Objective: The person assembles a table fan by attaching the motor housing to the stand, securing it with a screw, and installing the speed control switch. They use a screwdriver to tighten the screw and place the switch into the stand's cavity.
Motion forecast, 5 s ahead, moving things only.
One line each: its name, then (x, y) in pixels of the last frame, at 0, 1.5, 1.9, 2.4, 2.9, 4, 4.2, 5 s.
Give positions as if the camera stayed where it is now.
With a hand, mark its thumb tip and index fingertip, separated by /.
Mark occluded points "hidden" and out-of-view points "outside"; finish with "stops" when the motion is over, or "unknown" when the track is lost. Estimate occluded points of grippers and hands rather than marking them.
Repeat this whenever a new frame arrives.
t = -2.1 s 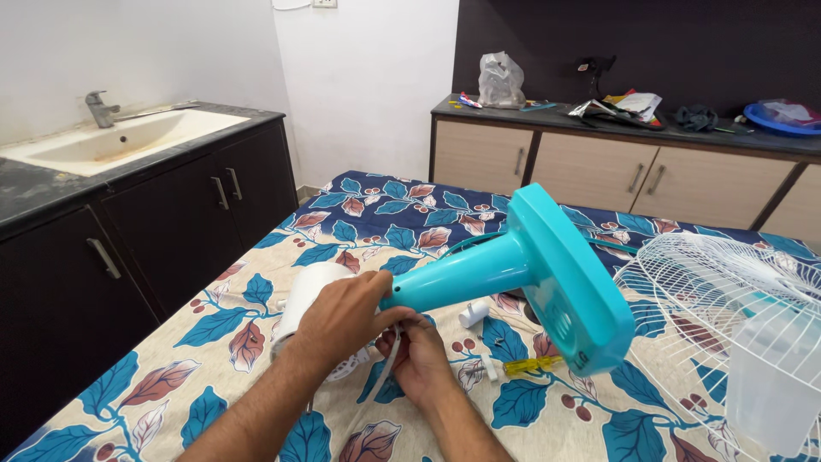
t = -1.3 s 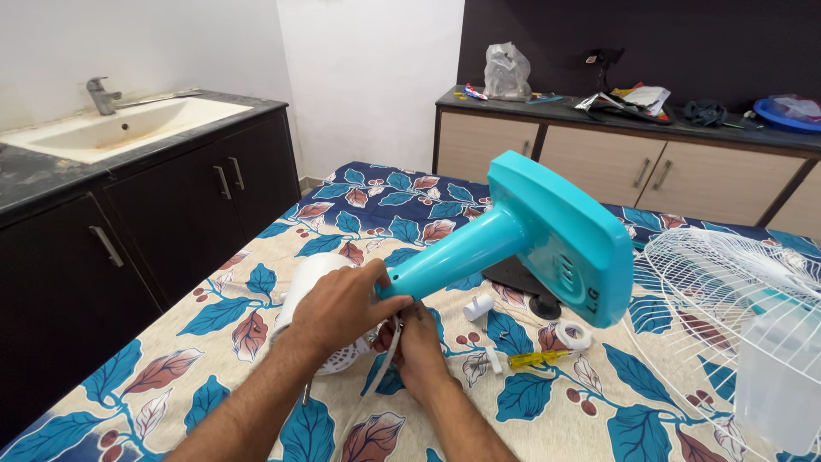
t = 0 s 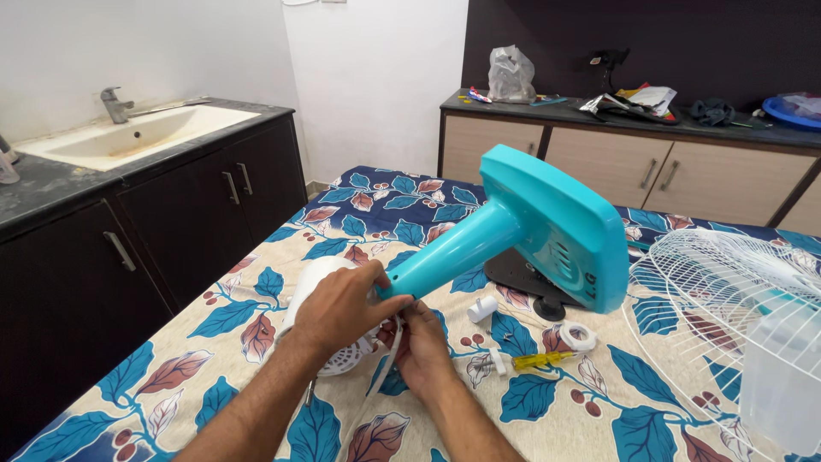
turquoise fan stand with white motor housing: (472, 241) (444, 212) (444, 208) (444, 207) (440, 201) (442, 205) (437, 200) (447, 209)
left hand: (406, 304)/(381, 292) (383, 289)/(359, 282) (384, 285)/(359, 279) (384, 284)/(361, 280) (383, 282)/(360, 276) (382, 286)/(360, 280) (379, 282)/(357, 278) (387, 287)/(365, 280)
right hand: (405, 299)/(394, 301) (387, 294)/(378, 300) (390, 291)/(380, 298) (386, 294)/(385, 290) (385, 292)/(377, 296) (394, 287)/(383, 289) stops

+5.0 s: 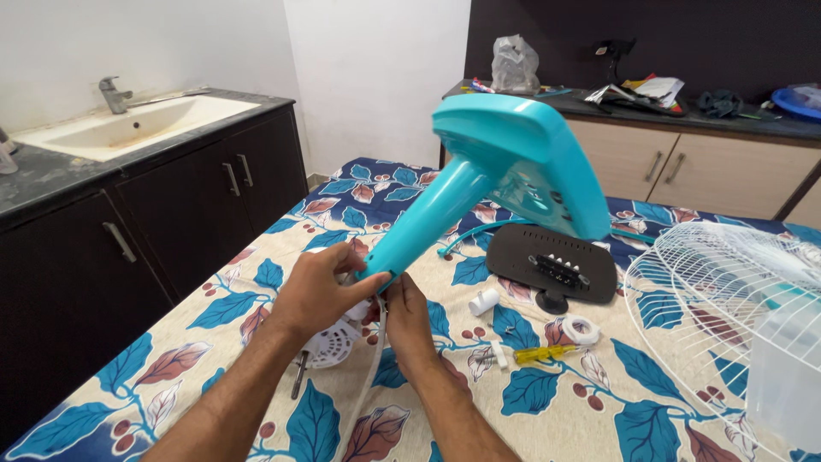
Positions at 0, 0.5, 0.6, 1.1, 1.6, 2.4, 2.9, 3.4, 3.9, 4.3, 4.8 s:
right hand: (394, 275)/(375, 282) (396, 276)/(379, 285) (395, 276)/(375, 281) (397, 274)/(376, 287) (402, 275)/(384, 283) (401, 270)/(384, 286) (398, 279)/(384, 290) (401, 284)/(388, 297) (396, 285)/(386, 296) (392, 279)/(385, 282) (400, 278)/(387, 281)

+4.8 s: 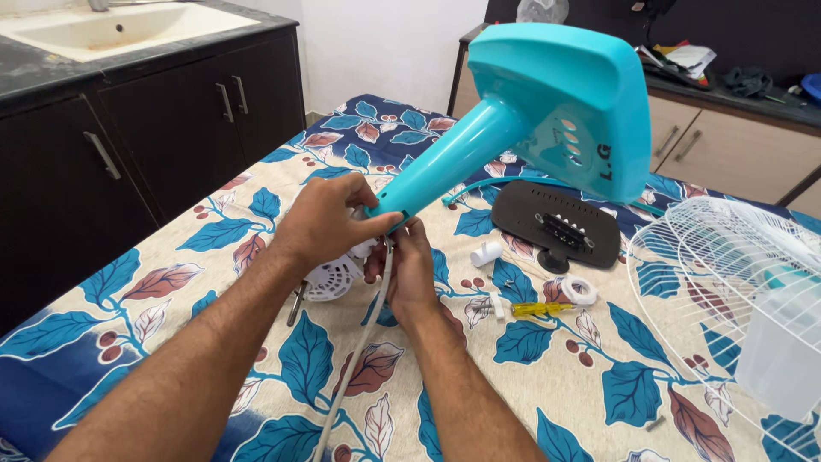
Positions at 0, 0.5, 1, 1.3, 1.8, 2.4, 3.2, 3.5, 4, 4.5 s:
turquoise fan stand with white motor housing: (468, 145) (467, 147) (488, 212) (501, 219) (487, 223) (493, 226) stops
yellow screwdriver: (538, 309) (538, 309) (538, 309) (528, 280) (510, 221) (431, 208) (415, 212) (411, 220) stops
left hand: (396, 221)/(369, 210) (396, 222)/(370, 209) (421, 260)/(398, 240) (430, 264)/(411, 240) (418, 270)/(415, 212) (421, 274)/(419, 217) (419, 275)/(409, 220) (419, 274)/(417, 221) (416, 273)/(416, 223) (419, 270)/(414, 217)
right hand: (405, 222)/(391, 223) (402, 217)/(385, 222) (480, 275)/(478, 272) (523, 325)/(514, 301) (519, 212)/(512, 190) (447, 202)/(436, 178) (423, 204)/(413, 178) (398, 201)/(421, 188) (413, 211)/(444, 210) (412, 211)/(416, 182)

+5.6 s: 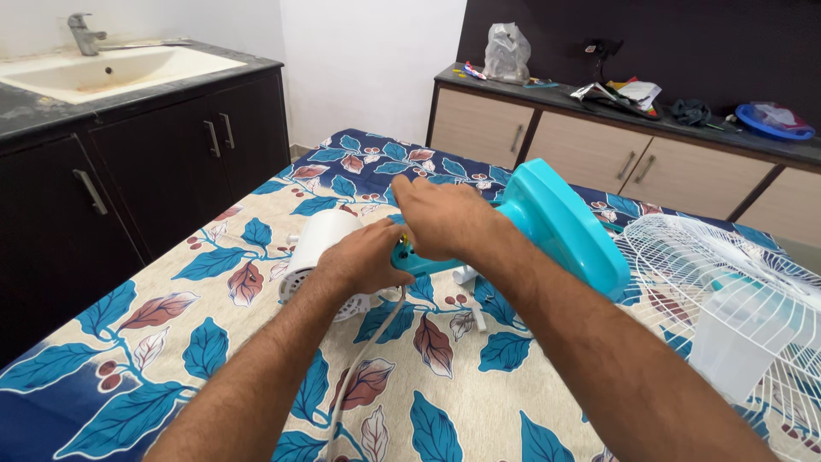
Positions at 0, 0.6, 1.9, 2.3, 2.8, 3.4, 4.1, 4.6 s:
right hand: (413, 230)/(414, 204) (409, 232)/(415, 218) (418, 237)/(408, 214) (401, 236)/(403, 224) (409, 225)/(430, 215) (423, 237)/(414, 230) (415, 239)/(413, 226) (410, 239)/(406, 228)

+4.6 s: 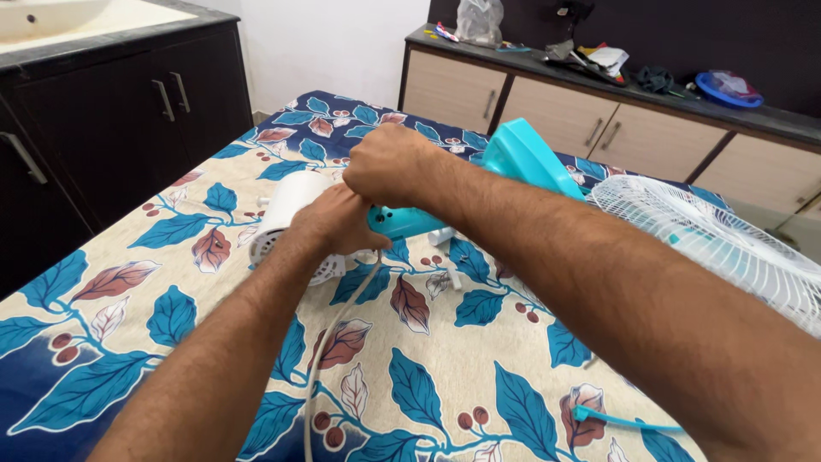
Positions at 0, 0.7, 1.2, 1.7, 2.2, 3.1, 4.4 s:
right hand: (384, 201)/(381, 189) (390, 198)/(383, 188) (384, 204)/(377, 185) (381, 194)/(375, 188) (442, 228)/(456, 212) (456, 245)/(457, 231) (432, 259)/(437, 237)

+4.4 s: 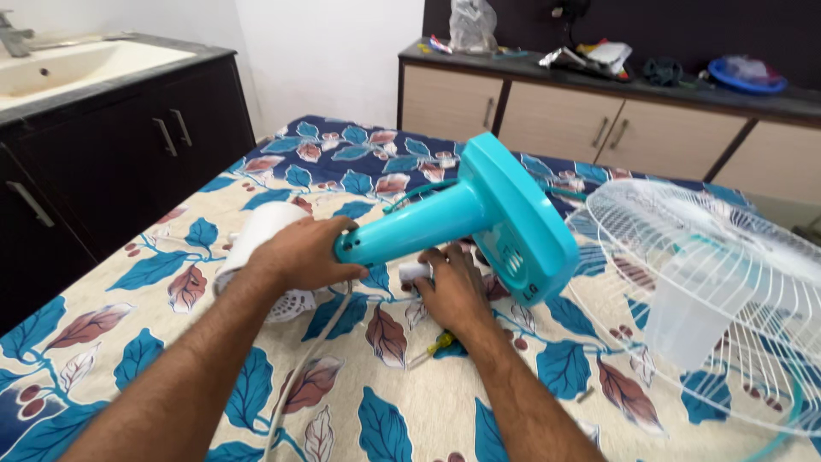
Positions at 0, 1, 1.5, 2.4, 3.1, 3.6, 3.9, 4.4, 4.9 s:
white plastic cylinder: (414, 273) (412, 268) (402, 274) (398, 276) (405, 268) (440, 252) (406, 283) (391, 284) (375, 284)
left hand: (362, 283)/(350, 235) (365, 283)/(353, 232) (366, 280)/(351, 232) (365, 286)/(356, 235) (363, 279)/(353, 234) (311, 279)/(259, 218) (292, 303)/(245, 234) (416, 311)/(414, 303) (369, 281)/(348, 235)
right hand: (419, 284)/(424, 260) (412, 275)/(421, 258) (406, 288)/(409, 269) (404, 282)/(405, 266) (412, 275)/(420, 260) (431, 240)/(432, 256) (417, 287)/(418, 272) (444, 304)/(435, 274) (414, 288)/(418, 286)

